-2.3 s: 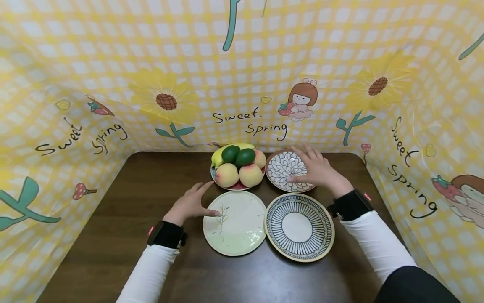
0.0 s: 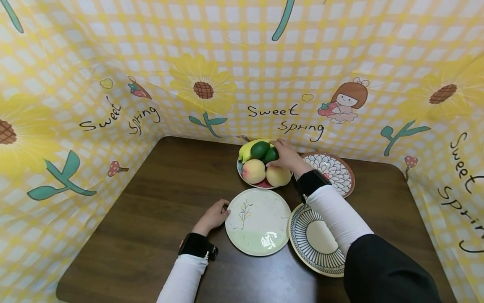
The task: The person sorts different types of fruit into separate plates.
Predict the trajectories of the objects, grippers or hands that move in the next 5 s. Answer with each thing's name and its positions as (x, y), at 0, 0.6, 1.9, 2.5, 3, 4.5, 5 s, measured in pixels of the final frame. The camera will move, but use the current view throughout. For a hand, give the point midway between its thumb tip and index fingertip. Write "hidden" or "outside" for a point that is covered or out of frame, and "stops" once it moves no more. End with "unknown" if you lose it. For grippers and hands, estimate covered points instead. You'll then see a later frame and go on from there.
green lime: (271, 155) (272, 155) (278, 198) (277, 220) stops
right hand: (261, 153) (261, 155) (265, 198) (264, 221) (262, 221) (255, 151) (250, 149)

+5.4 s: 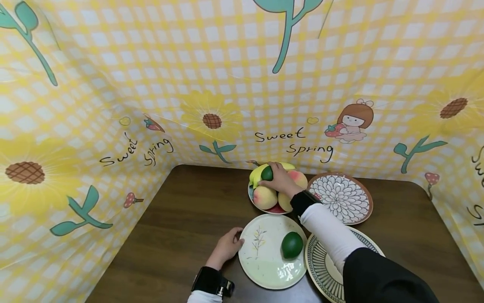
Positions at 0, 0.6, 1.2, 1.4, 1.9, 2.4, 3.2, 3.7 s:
green lime: (268, 173) (271, 172) (278, 177) (277, 188) (272, 234) (275, 261) stops
right hand: (256, 171) (260, 171) (265, 176) (263, 187) (257, 234) (261, 263) (264, 269) (260, 216)

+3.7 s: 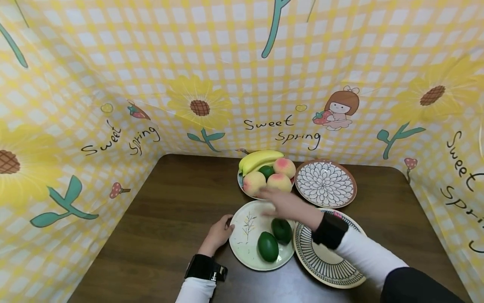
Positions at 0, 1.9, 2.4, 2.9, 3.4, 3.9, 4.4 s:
green lime: (266, 172) (266, 172) (266, 171) (265, 170) (265, 168) (260, 175) (254, 218)
right hand: (250, 204) (247, 172) unknown

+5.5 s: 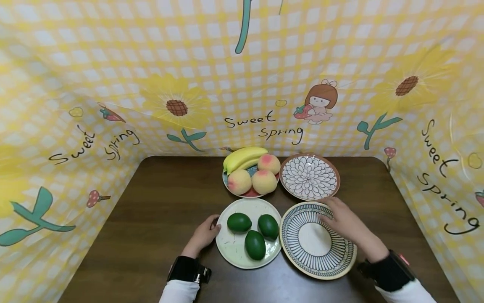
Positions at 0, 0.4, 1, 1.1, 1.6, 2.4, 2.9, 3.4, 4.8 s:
peach: (239, 182) (239, 182) (239, 182) (239, 182) (241, 181) (241, 181) (242, 169) (284, 178) (335, 224)
left hand: (212, 220) (212, 219) (221, 186) (227, 179) (239, 179) (238, 177) (239, 168) (281, 177) (331, 222)

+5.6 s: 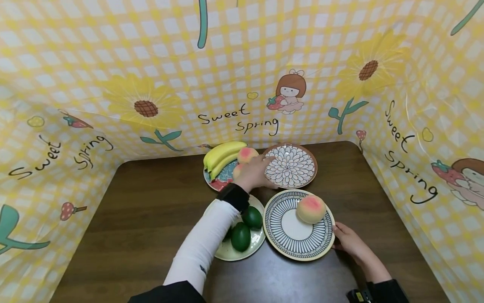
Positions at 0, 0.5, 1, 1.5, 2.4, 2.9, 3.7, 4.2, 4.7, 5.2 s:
peach: (240, 173) (247, 174) (246, 174) (246, 175) (271, 192) (298, 233) (308, 240) stops
left hand: (269, 171) (247, 171) (247, 173) (247, 173) (269, 191) (297, 235) (312, 239) (298, 210) (248, 145) (249, 158)

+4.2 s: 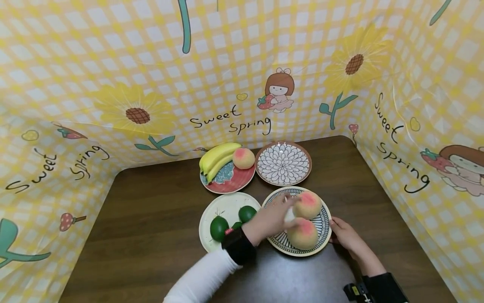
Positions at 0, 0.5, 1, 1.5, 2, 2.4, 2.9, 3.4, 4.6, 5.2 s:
peach: (244, 158) (244, 158) (245, 160) (244, 165) (244, 165) (262, 176) (275, 213) (282, 214) stops
left hand: (293, 207) (241, 145) (244, 159) (244, 163) (244, 162) (261, 177) (275, 210) (281, 213) (221, 146) (214, 155)
right hand: (319, 219) (319, 218) (319, 219) (319, 219) (319, 220) (319, 220) (319, 219) (318, 219) (304, 169) (297, 168)

